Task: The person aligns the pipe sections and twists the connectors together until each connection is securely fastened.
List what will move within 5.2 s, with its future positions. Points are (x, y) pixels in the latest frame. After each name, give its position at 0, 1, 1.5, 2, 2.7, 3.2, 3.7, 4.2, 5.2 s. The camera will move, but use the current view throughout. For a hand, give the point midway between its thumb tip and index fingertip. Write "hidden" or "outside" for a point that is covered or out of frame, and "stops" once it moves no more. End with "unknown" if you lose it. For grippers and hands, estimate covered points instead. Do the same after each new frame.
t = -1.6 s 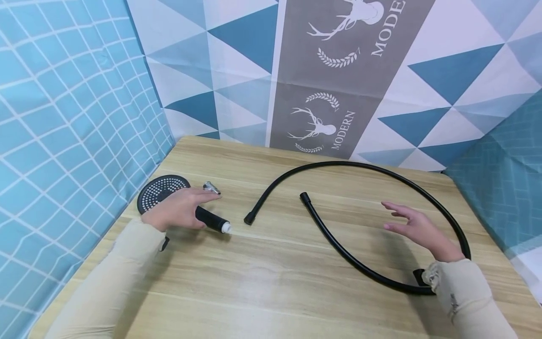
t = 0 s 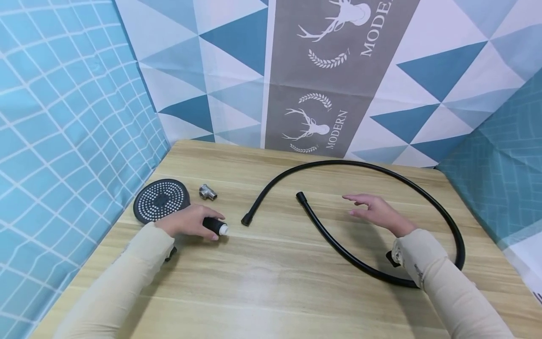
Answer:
black handheld shower head: (172, 205) (154, 212) (136, 211) (141, 198) (150, 196) (149, 189) stops
left hand: (213, 231) (212, 229) (207, 222) (214, 204) (224, 202) (224, 195) stops
right hand: (344, 205) (329, 209) (325, 212) (314, 210) (297, 210) (277, 212) (257, 214) (246, 218) (243, 222)

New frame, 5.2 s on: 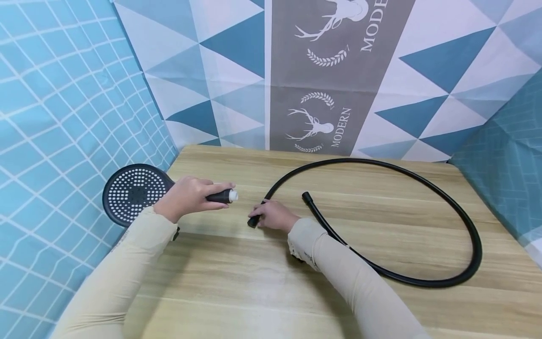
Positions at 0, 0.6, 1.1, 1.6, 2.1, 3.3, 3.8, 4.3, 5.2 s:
black handheld shower head: (152, 195) (147, 196) (144, 196) (141, 196) (144, 195) (163, 188) (173, 189) (176, 187) (177, 186)
black flexible shower hose: (427, 183) (425, 183) (427, 184) (431, 186) (437, 189) (461, 199) (478, 210) (497, 224) (497, 228)
left hand: (223, 197) (219, 198) (219, 197) (218, 198) (220, 197) (236, 194) (246, 195) (250, 193) (250, 190)
right hand: (248, 223) (247, 227) (245, 225) (246, 218) (254, 201) (266, 192) (271, 195) stops

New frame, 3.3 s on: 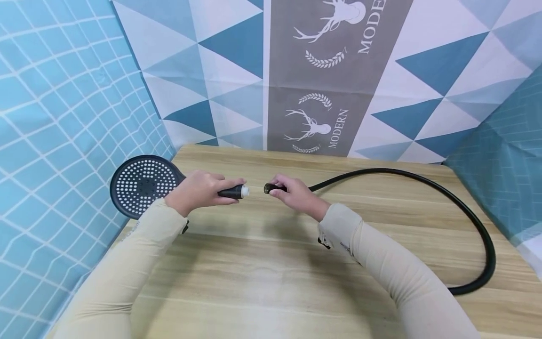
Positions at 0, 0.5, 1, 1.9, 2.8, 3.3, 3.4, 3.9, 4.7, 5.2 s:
black handheld shower head: (161, 187) (171, 188) (174, 186) (175, 185) (170, 184) stops
black flexible shower hose: (456, 200) (472, 210) (491, 224) (490, 228) (491, 230) (495, 230) (495, 231) (495, 233) (490, 233) (489, 234)
left hand: (234, 193) (244, 195) (248, 192) (248, 190) (247, 189) (249, 189) (249, 190) (249, 190) (247, 194) (246, 195)

